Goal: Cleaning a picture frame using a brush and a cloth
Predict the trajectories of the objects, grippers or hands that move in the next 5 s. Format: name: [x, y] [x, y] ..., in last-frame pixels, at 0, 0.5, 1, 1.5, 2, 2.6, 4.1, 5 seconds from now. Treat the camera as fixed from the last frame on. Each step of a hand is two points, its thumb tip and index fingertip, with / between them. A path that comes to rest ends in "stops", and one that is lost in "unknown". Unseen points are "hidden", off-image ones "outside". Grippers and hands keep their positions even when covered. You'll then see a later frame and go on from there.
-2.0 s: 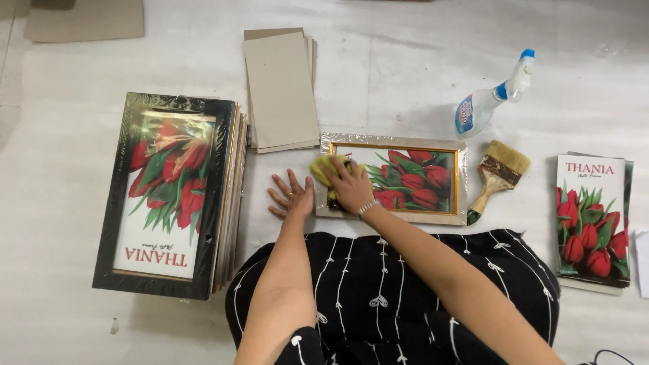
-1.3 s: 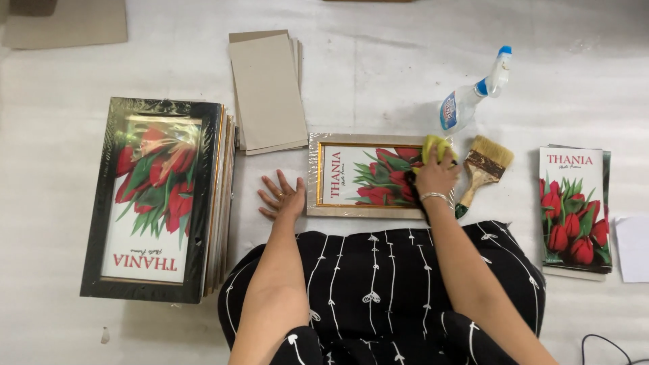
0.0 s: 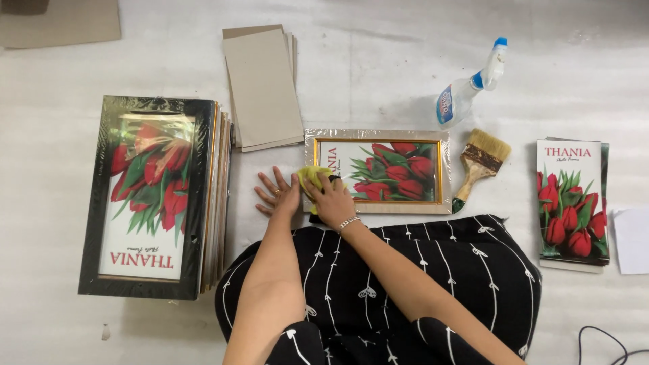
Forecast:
yellow and black cleaning cloth: [316, 186] [424, 179] [319, 197] [441, 187] [316, 191] [384, 163] [370, 147] [413, 162]
right hand: [321, 198]/[310, 182] [411, 194]/[421, 171] [327, 210]/[314, 195] [426, 198]/[443, 179] [322, 204]/[312, 185] [376, 173]/[382, 153] [369, 157]/[367, 134] [415, 170]/[403, 155]

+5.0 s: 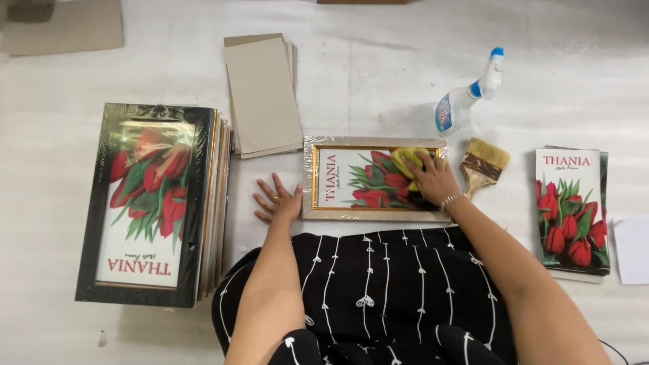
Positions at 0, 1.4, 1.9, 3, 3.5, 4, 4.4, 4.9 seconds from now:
yellow and black cleaning cloth: [414, 166] [338, 180] [323, 208] [358, 151] [379, 191] [397, 169] [418, 157] [398, 186]
right hand: [416, 174]/[404, 159] [344, 184]/[330, 176] [327, 215]/[314, 205] [357, 158]/[351, 145] [380, 200]/[368, 189] [396, 181]/[389, 165] [419, 167]/[412, 148] [391, 202]/[394, 179]

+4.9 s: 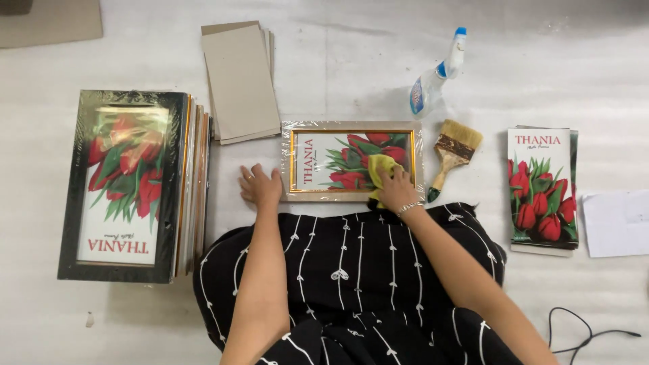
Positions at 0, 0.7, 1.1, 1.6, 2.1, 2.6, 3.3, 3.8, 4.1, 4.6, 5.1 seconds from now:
yellow and black cleaning cloth: [383, 174] [309, 180] [364, 183] [349, 173] [385, 161] [320, 152] [415, 145] [309, 146] [399, 142] [336, 147] [398, 161]
left hand: [280, 169]/[261, 163] [312, 193]/[312, 177] [385, 203]/[374, 180] [354, 183]/[354, 179] [395, 176]/[397, 161] [333, 164]/[334, 149] [417, 153]/[428, 138] [321, 154]/[316, 128] [401, 159]/[408, 132] [339, 158]/[342, 140] [400, 176]/[406, 157]
right hand: [377, 190]/[379, 167] [432, 182]/[429, 170] [433, 169]/[431, 162] [425, 177]/[429, 172] [430, 177]/[429, 172] [435, 171]/[438, 155] [428, 174]/[430, 166] [425, 172]/[429, 155] [431, 174]/[437, 157] [425, 169]/[430, 158] [434, 173]/[429, 158]

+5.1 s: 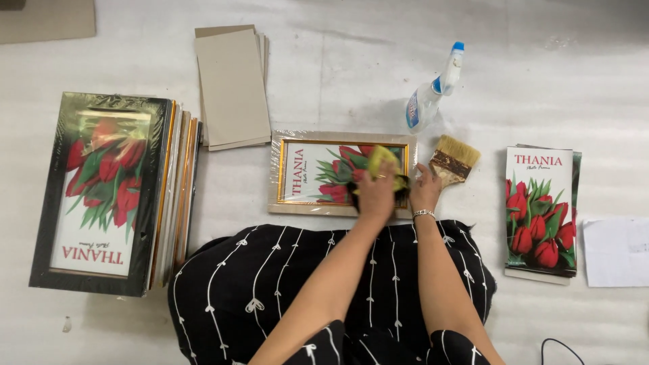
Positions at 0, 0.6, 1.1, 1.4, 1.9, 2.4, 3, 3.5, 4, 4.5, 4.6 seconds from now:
yellow and black cleaning cloth: [381, 169] [286, 171] [392, 182] [332, 185] [349, 190] [389, 148] [366, 183] [358, 187] [331, 146] [314, 184] [309, 155]
left hand: [383, 185]/[389, 166] [293, 187]/[291, 159] [395, 197]/[407, 179] [324, 200]/[338, 185] [344, 206]/[360, 192] [390, 159]/[401, 141] [364, 193]/[372, 184] [355, 198]/[368, 185] [331, 157]/[341, 139] [308, 192]/[324, 180] [307, 165]/[319, 147]

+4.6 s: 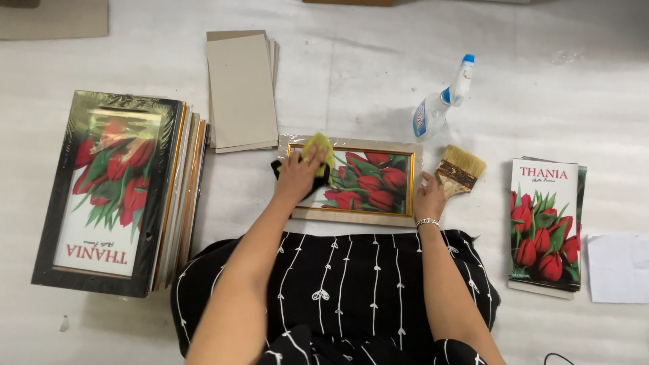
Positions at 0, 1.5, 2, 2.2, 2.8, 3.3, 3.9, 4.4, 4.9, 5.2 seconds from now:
yellow and black cleaning cloth: [315, 158] [293, 169] [320, 198] [329, 184] [369, 201] [382, 170] [394, 155] [399, 197] [409, 186] [406, 177]
left hand: [313, 168]/[325, 151] [290, 179]/[300, 157] [317, 207]/[329, 194] [326, 190]/[341, 177] [363, 212]/[381, 201] [380, 183]/[391, 172] [396, 161]/[409, 148] [398, 204]/[410, 197] [409, 198]/[423, 189] [408, 187]/[417, 180]
right hand: [421, 186]/[422, 174] [425, 187]/[425, 175] [422, 185]/[423, 174] [423, 185]/[424, 174] [423, 185]/[423, 174] [423, 187]/[423, 174] [424, 187]/[424, 175] [425, 185]/[421, 176] [438, 175]/[429, 175] [435, 175]/[430, 175]

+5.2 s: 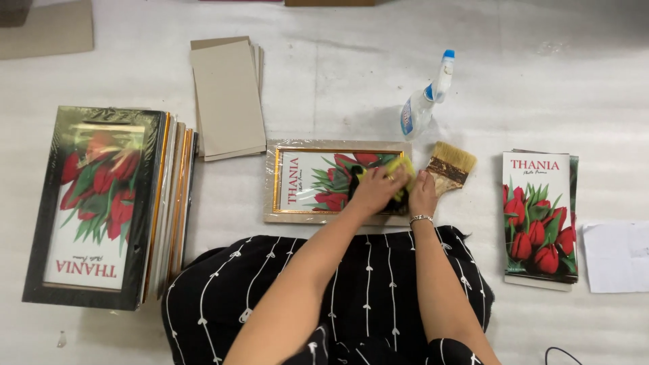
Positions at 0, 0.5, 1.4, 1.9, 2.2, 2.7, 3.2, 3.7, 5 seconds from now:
yellow and black cleaning cloth: [393, 174] [277, 165] [288, 176] [386, 189] [354, 196] [320, 197] [383, 204] [278, 196] [346, 191]
left hand: [395, 184]/[405, 176] [284, 171]/[281, 149] [299, 188]/[304, 169] [393, 197]/[400, 183] [351, 206]/[364, 199] [318, 209]/[335, 195] [384, 216]/[395, 209] [273, 202]/[290, 188] [346, 201]/[357, 189]
right hand: [423, 171]/[419, 171] [416, 172]/[418, 172] [419, 174]/[420, 171] [419, 174]/[421, 172] [419, 175]/[419, 173] [417, 174]/[420, 172] [417, 175]/[421, 172] [409, 178]/[421, 172] [408, 179]/[421, 172]

